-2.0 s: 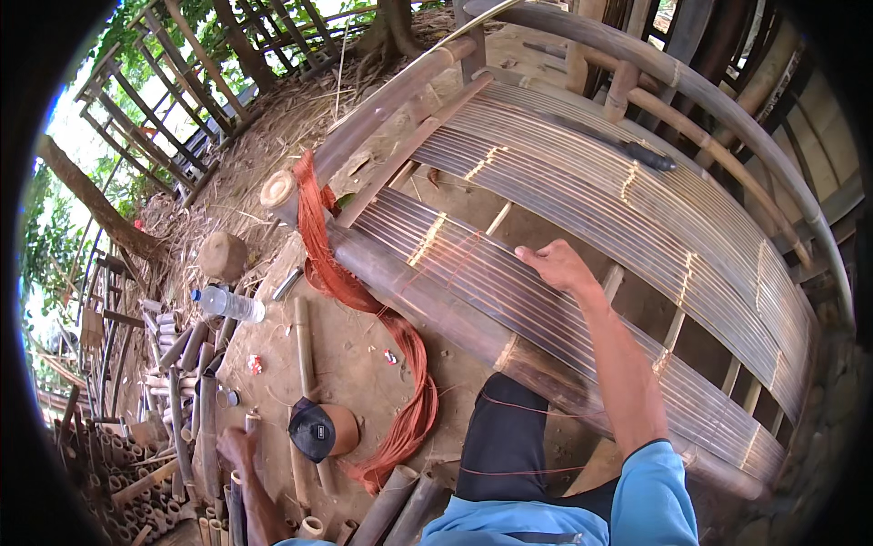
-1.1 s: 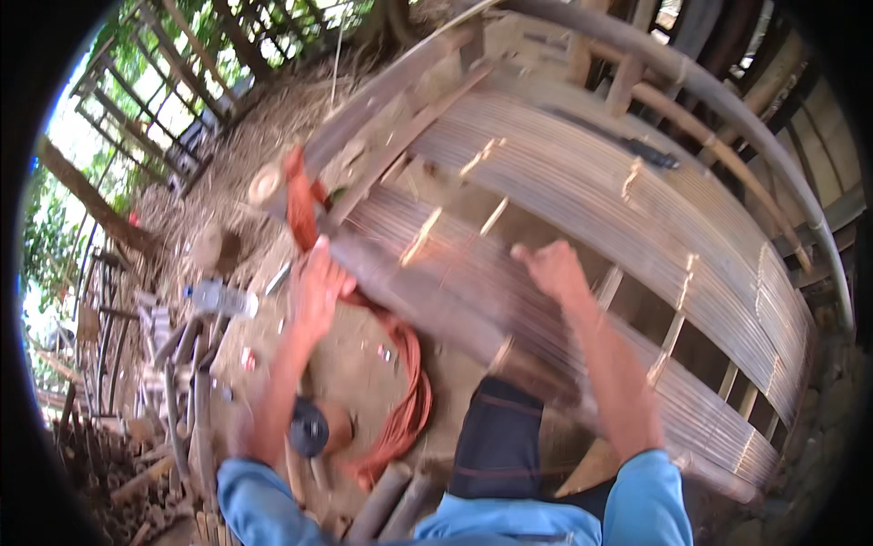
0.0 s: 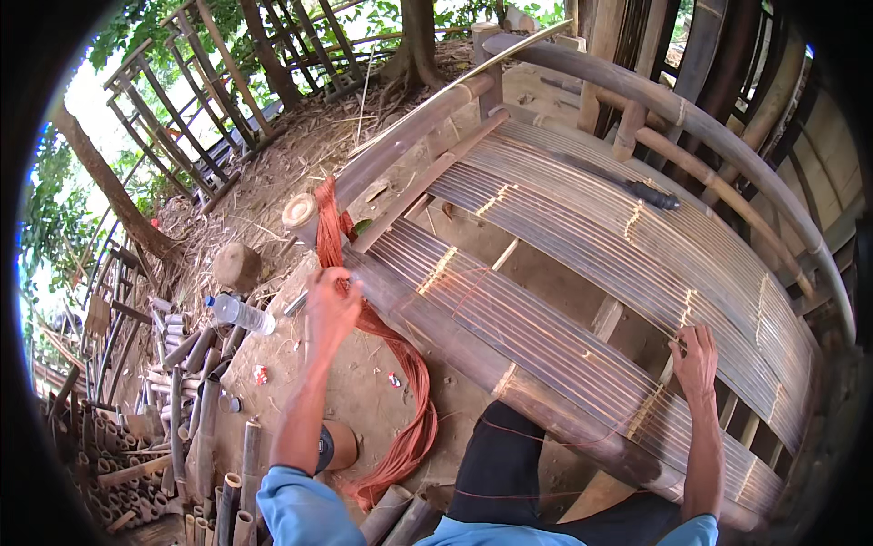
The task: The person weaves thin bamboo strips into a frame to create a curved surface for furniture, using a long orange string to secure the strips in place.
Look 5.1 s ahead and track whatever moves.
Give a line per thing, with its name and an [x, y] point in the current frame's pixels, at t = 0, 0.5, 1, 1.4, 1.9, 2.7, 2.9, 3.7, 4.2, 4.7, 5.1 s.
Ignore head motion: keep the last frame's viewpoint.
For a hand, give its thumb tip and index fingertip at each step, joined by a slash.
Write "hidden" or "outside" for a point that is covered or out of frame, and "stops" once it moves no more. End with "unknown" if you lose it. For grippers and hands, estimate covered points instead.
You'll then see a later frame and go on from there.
thin orange string: [443, 284] [473, 277] [464, 284] [464, 279] [487, 288] [495, 273] [489, 260] [451, 289] [459, 289] [455, 293] [470, 288]
thin bamboo strip: [573, 270] [565, 308] [561, 308] [557, 307] [592, 344] stops
left hand: [357, 285]/[348, 279] [470, 287]/[457, 262] [456, 287]/[450, 282] [451, 285]/[447, 283] [306, 280]/[314, 284] [492, 252]/[498, 247] [485, 236]/[493, 223] [254, 395]/[243, 412] [368, 358]/[348, 336] [388, 300]/[408, 316] [328, 286]/[339, 298]
right hand: [675, 346]/[682, 337] [658, 380]/[657, 362] [669, 376]/[677, 377] [664, 378]/[674, 385] [669, 354]/[680, 355] [511, 273]/[508, 266] [524, 262]/[521, 263] [528, 286]/[537, 294] [527, 286]/[534, 292] [525, 289]/[533, 295] [567, 288]/[565, 288]

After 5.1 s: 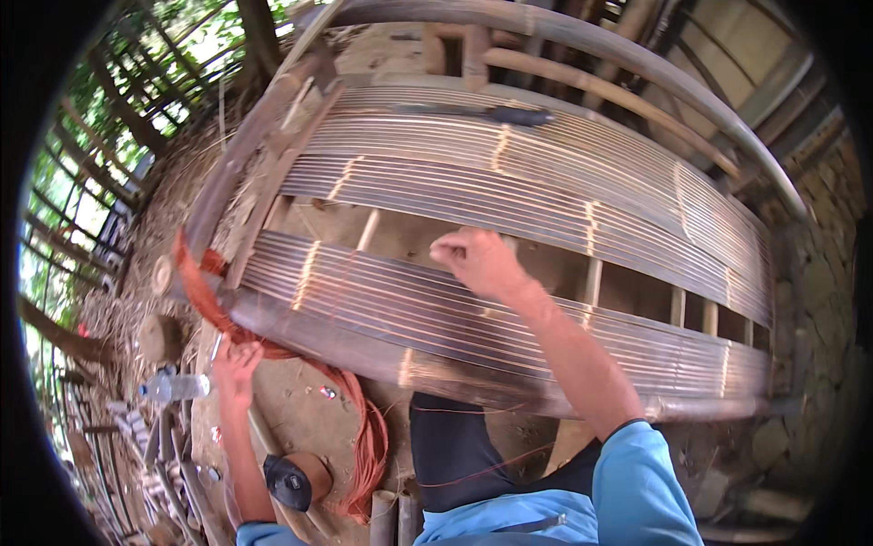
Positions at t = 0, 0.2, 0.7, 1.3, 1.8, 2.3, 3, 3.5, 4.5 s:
thin orange string: hidden [587, 353] [587, 353] [560, 363] [602, 358] [552, 325] [547, 310] [544, 339] [532, 391]
left hand: [219, 335]/[232, 343] [215, 372]/[216, 373] [455, 386]/[438, 388] [546, 380]/[537, 379] [220, 260]/[247, 251] [559, 278]/[558, 268] [485, 327]/[474, 317] [358, 413]/[322, 385] [512, 494]/[476, 509]
right hand: [442, 250]/[443, 250] [551, 264]/[541, 263] [570, 227]/[559, 227] [568, 284]/[569, 284] [611, 297]/[608, 295] [577, 300]/[567, 293] [621, 299]/[615, 298] [618, 310]/[623, 323] [549, 363]/[560, 351]

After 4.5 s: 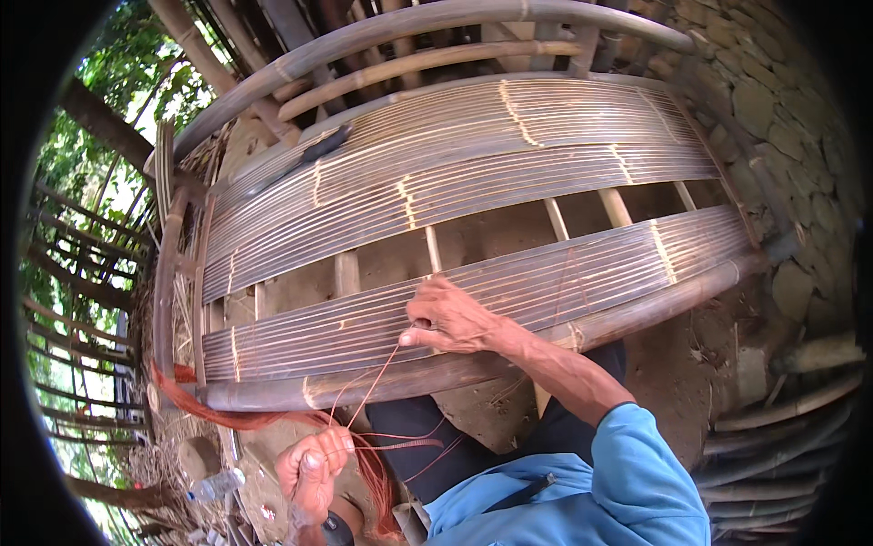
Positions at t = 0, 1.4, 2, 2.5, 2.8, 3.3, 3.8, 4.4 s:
thin orange string: [382, 371] [448, 307] stops
thin orange string: [565, 284] [580, 286] [562, 314] [589, 305] [518, 226] [567, 212] [748, 316] [679, 302]
left hand: [308, 457]/[324, 478] [564, 330]/[558, 328] [538, 383]/[530, 383] [394, 385]/[400, 400] [442, 244]/[436, 246] [534, 232]/[529, 233] [556, 235]/[542, 240] [569, 241]/[549, 256]
right hand: [403, 339]/[426, 322] [682, 229]/[693, 222] [595, 262]/[598, 256] [593, 420]/[600, 389] [585, 233]/[583, 218] [590, 226]/[579, 221] [825, 392]/[814, 361] [721, 366]/[728, 354]

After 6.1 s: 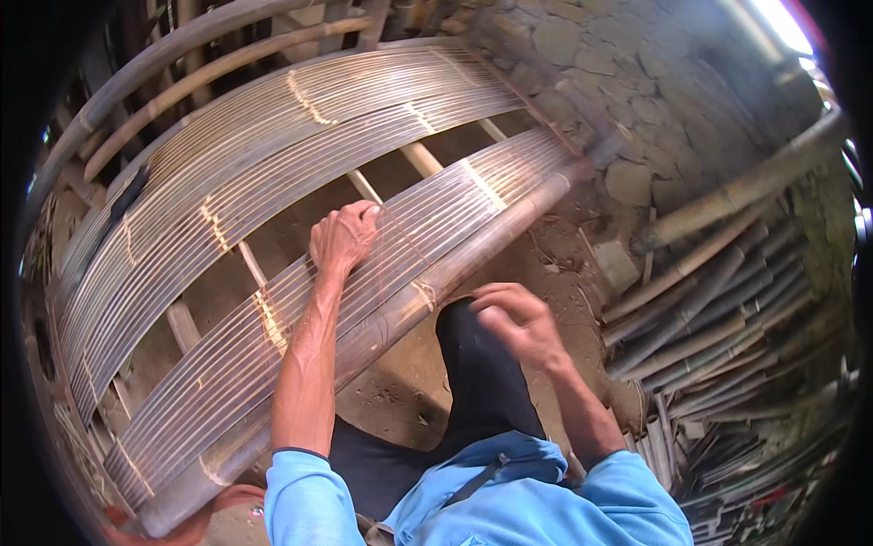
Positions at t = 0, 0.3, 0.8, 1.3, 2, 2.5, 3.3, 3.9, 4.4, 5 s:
thin orange string: [409, 259] [431, 261] [404, 253] [400, 238] stops
thin orange string: hidden hidden hidden [521, 172] [483, 132] [481, 138] [522, 166] [579, 228] [553, 272] [539, 260]
left hand: [380, 206]/[375, 208] [387, 207]/[377, 215] [354, 209]/[335, 216] [351, 223]/[336, 222] [419, 151]/[415, 161] [465, 158]/[463, 163] [522, 176]/[521, 165] [648, 328]/[631, 323] [675, 365]/[652, 363] [350, 202]/[340, 191]
right hand: [487, 323]/[485, 317] [577, 333]/[580, 327] [590, 345]/[587, 350] [527, 197]/[539, 194] [528, 126]/[518, 126] [497, 142]/[490, 148] [528, 173]/[530, 164] [567, 168]/[566, 127] [549, 229]/[549, 216] [573, 262]/[575, 251]

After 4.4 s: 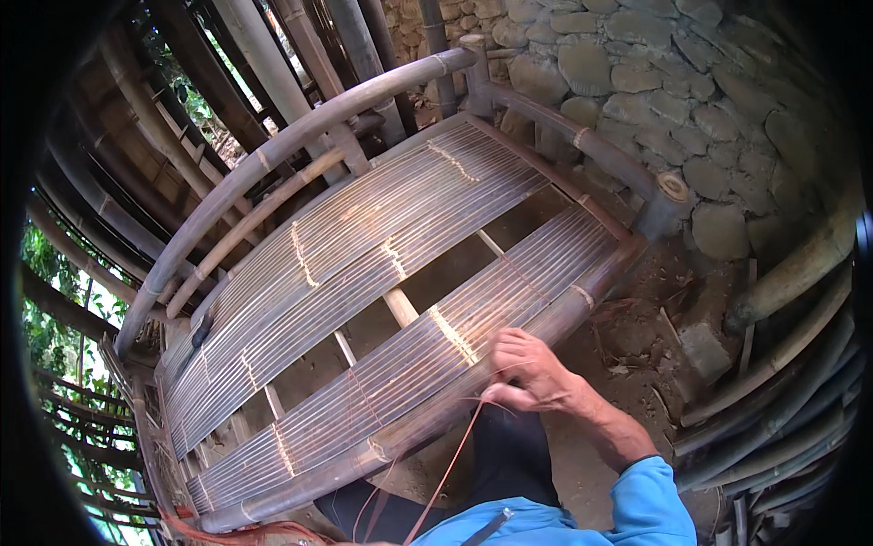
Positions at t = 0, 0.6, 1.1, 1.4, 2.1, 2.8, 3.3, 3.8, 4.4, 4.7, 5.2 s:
thin orange string: [450, 464] [553, 385] hidden hidden hidden [534, 280] [534, 280] [521, 276] [458, 260] [489, 247] [503, 232]
thin bamboo strip: hidden [313, 336] [305, 378] [348, 334] [402, 308] [376, 335] [384, 329] [397, 314] stops
left hand: outside [313, 371]/[302, 364] [340, 360]/[332, 352] [315, 371]/[314, 374] [313, 380]/[303, 391] [337, 375]/[326, 388] [340, 374]/[332, 388] [431, 357]/[422, 345] [415, 292]/[415, 295] [470, 259]/[472, 261] [472, 249]/[474, 252]
right hand: [483, 401]/[498, 376] [585, 394]/[593, 376] [502, 249]/[502, 243] [489, 225]/[496, 211] [494, 240]/[512, 237] [506, 236]/[525, 236] [508, 241]/[522, 231] [533, 299]/[544, 301] [507, 240]/[499, 228] [499, 246]/[485, 237] [569, 221]/[559, 225]

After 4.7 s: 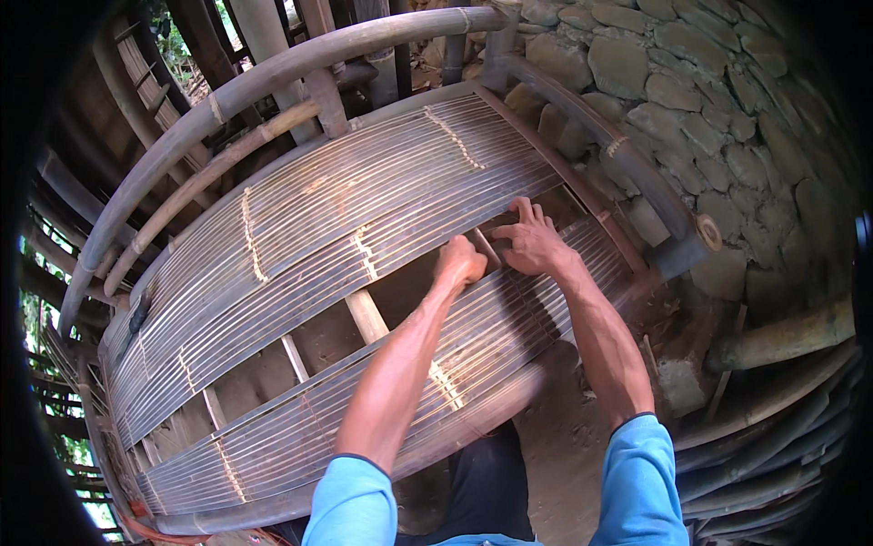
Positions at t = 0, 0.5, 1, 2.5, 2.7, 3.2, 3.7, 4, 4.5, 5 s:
thin orange string: [310, 412] [310, 412] [310, 412] [310, 412] [307, 420] [301, 436] [272, 480] [269, 382] [324, 362] [502, 460]
thin orange string: [491, 246] [522, 241] [538, 289] [526, 306] [491, 350] [501, 336] hidden hidden hidden hidden
left hand: [467, 258]/[469, 259] [476, 252]/[476, 253] [482, 277]/[475, 286] [481, 277]/[475, 287] [472, 290]/[465, 277] [321, 460]/[310, 468] [191, 491]/[199, 490] [239, 379]/[241, 383] [321, 349]/[324, 350] [290, 370]/[293, 379]
right hand: [507, 252]/[491, 236] [608, 250]/[595, 251] [794, 411]/[793, 393] [514, 338]/[509, 364] [508, 422]/[531, 425] [460, 448]/[462, 430] [314, 452]/[326, 438] [331, 337]/[321, 337] [340, 344]/[342, 338] [694, 494]/[654, 499]

